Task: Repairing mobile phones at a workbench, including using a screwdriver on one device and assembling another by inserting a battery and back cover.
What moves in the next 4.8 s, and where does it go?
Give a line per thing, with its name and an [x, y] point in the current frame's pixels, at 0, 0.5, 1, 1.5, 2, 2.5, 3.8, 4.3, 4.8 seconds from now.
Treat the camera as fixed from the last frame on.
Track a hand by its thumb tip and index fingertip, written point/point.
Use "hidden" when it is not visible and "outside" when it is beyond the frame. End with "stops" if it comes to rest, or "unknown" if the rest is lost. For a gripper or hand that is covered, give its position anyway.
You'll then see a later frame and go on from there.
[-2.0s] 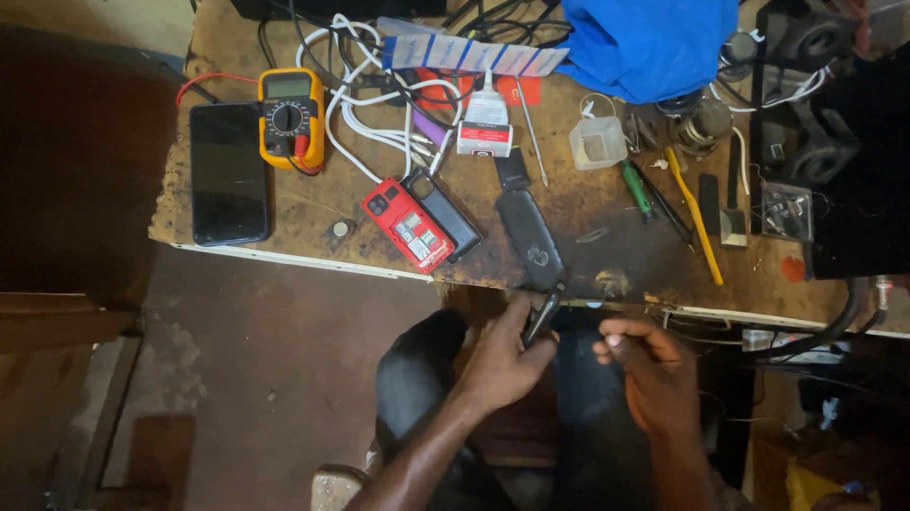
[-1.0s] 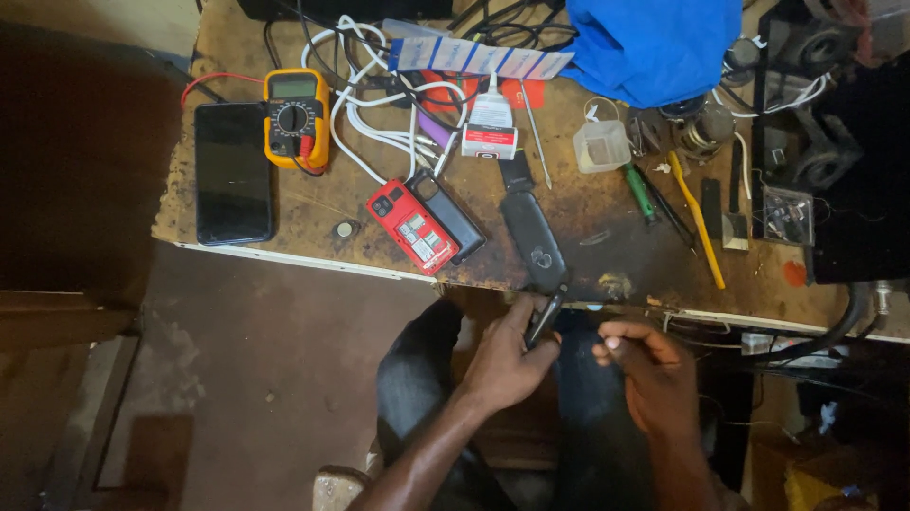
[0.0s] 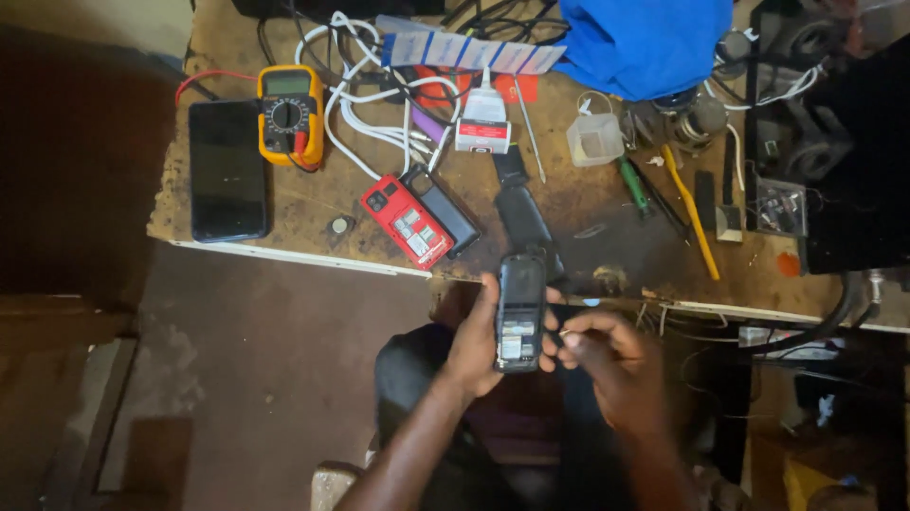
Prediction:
black and white keypad phone: [520, 314] [503, 309] [501, 304] [501, 304] [508, 303] stops
small white SIM card: [564, 334] [546, 346] [546, 339] [546, 334] [520, 325] [512, 321] hidden hidden hidden
left hand: [486, 279]/[556, 297] [466, 272]/[542, 289] [465, 269]/[538, 285] [464, 269]/[538, 286] [472, 272]/[539, 286] stops
right hand: [570, 338]/[569, 331] [551, 346]/[546, 335] [550, 344]/[539, 328] [553, 336]/[547, 330] [531, 326]/[523, 322] [521, 324]/[511, 311] [513, 320]/[501, 301] stops

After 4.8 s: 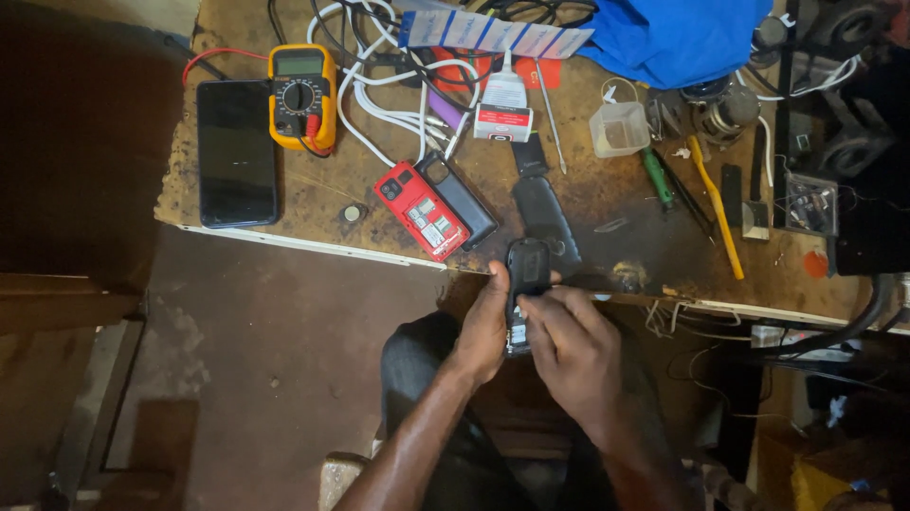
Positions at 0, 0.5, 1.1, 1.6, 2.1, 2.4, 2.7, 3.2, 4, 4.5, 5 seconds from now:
right hand: [531, 313]/[522, 299] [526, 316]/[514, 306] [523, 318]/[517, 310] [519, 316]/[516, 306] [527, 326]/[525, 310] [517, 326]/[517, 310] [519, 325]/[515, 311] stops

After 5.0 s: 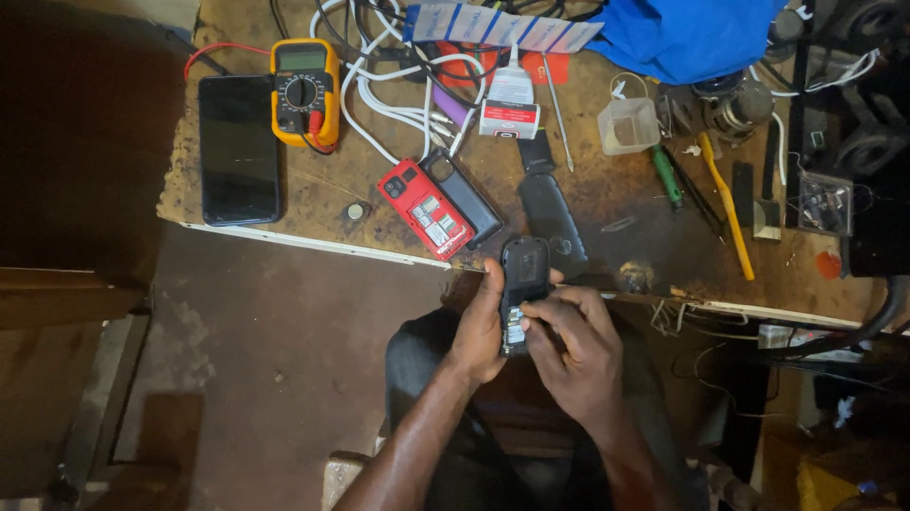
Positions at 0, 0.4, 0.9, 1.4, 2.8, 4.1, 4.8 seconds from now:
black phone battery with green stripe: [536, 152] [536, 152] [536, 152] [536, 152] [535, 322] [517, 322] [507, 315]
left hand: [486, 263]/[557, 278] [485, 261]/[557, 278] [485, 262]/[553, 276] [466, 254]/[542, 263] [492, 255]/[553, 259] [496, 253]/[551, 268] [485, 254]/[538, 268]
right hand: [530, 322]/[524, 306] [521, 323]/[522, 304] [522, 324]/[516, 308] [559, 241]/[558, 233] [538, 325]/[535, 296] [526, 321]/[527, 297] [528, 313]/[516, 294]

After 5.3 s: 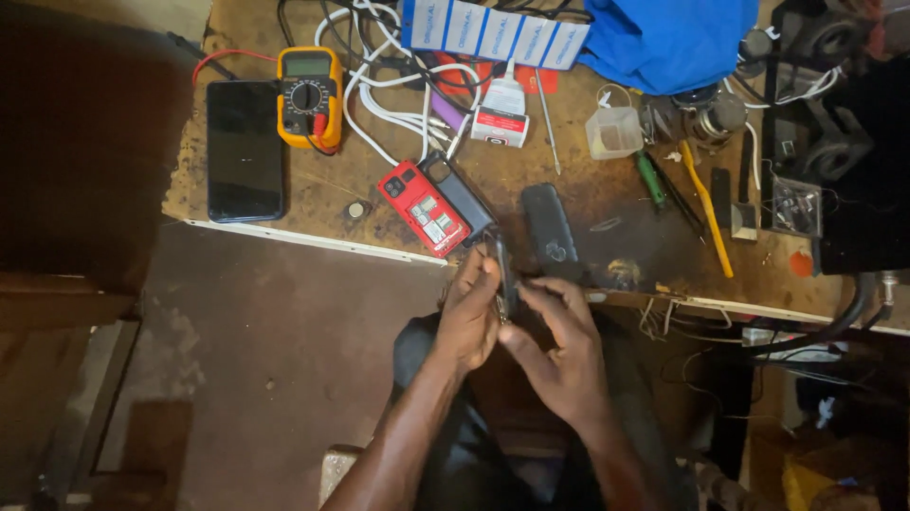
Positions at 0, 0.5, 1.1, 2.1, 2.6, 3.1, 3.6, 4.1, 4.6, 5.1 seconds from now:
black and white keypad phone: [503, 280] [539, 286] [547, 302] [555, 303] [523, 285] [526, 295] [528, 294] [523, 296] [555, 290] [558, 299]
left hand: [490, 255]/[508, 253] [532, 289]/[530, 274] [532, 303]/[540, 289] [530, 299]/[536, 298] [501, 274]/[513, 275] [502, 292]/[517, 280] [503, 289]/[531, 264] [497, 282]/[510, 277] [529, 281]/[534, 288] [536, 290]/[541, 292]
right hand: [504, 325]/[516, 287] [540, 314]/[532, 283] [562, 316]/[542, 298] [565, 325]/[550, 306] [537, 307]/[525, 293] [542, 319]/[522, 319] [547, 316]/[522, 295] [532, 314]/[518, 303] [558, 307]/[543, 293] [558, 322]/[540, 304]

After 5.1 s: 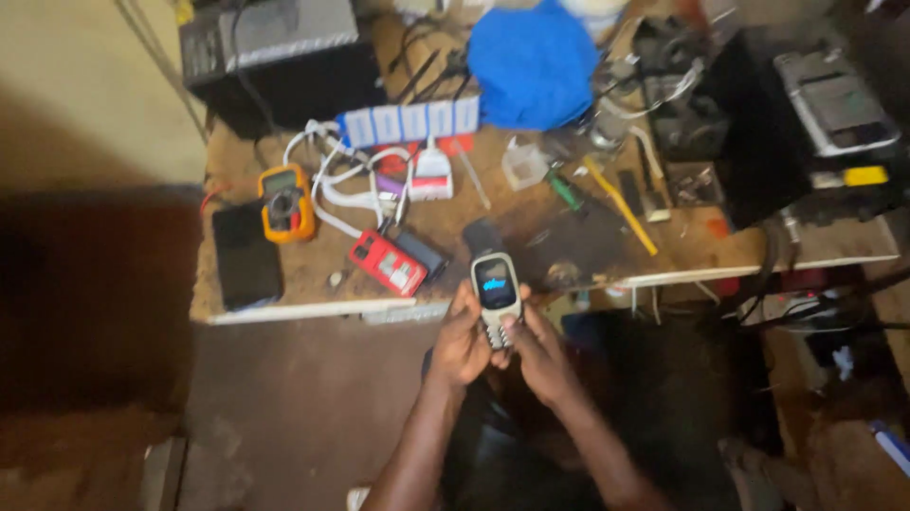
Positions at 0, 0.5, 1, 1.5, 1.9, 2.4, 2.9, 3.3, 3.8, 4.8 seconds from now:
right hand: [507, 320]/[493, 311] [514, 315]/[501, 300] [513, 314]/[506, 293] [509, 312]/[493, 302] [511, 311]/[495, 301] [510, 313]/[495, 303] [512, 312]/[495, 303] [511, 312]/[494, 308] [511, 311]/[496, 316] [510, 313]/[499, 297]

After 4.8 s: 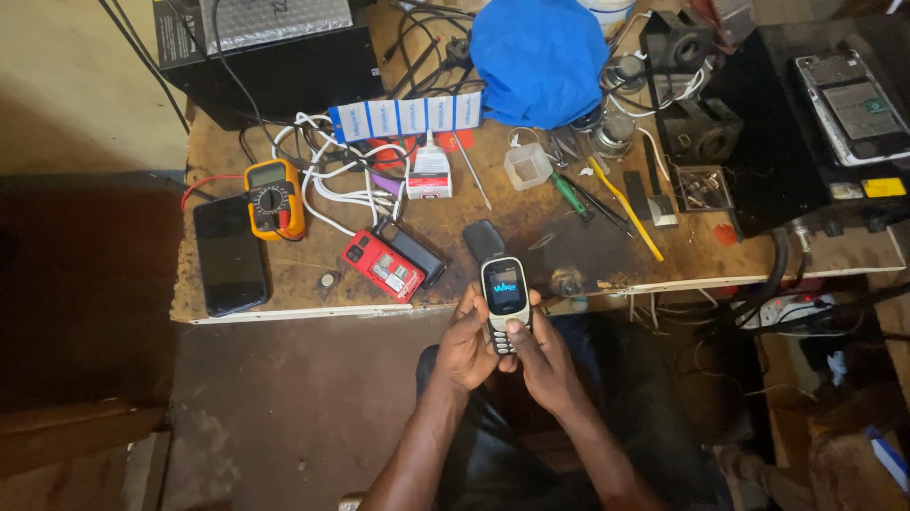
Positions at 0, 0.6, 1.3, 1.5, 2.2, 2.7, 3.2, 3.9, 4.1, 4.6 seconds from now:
right hand: [514, 321]/[502, 302] [514, 321]/[500, 307] [514, 322]/[499, 314] [514, 321]/[498, 318] [515, 322]/[499, 315] [512, 322]/[495, 321] [513, 322]/[495, 320] [511, 321]/[494, 318] stops

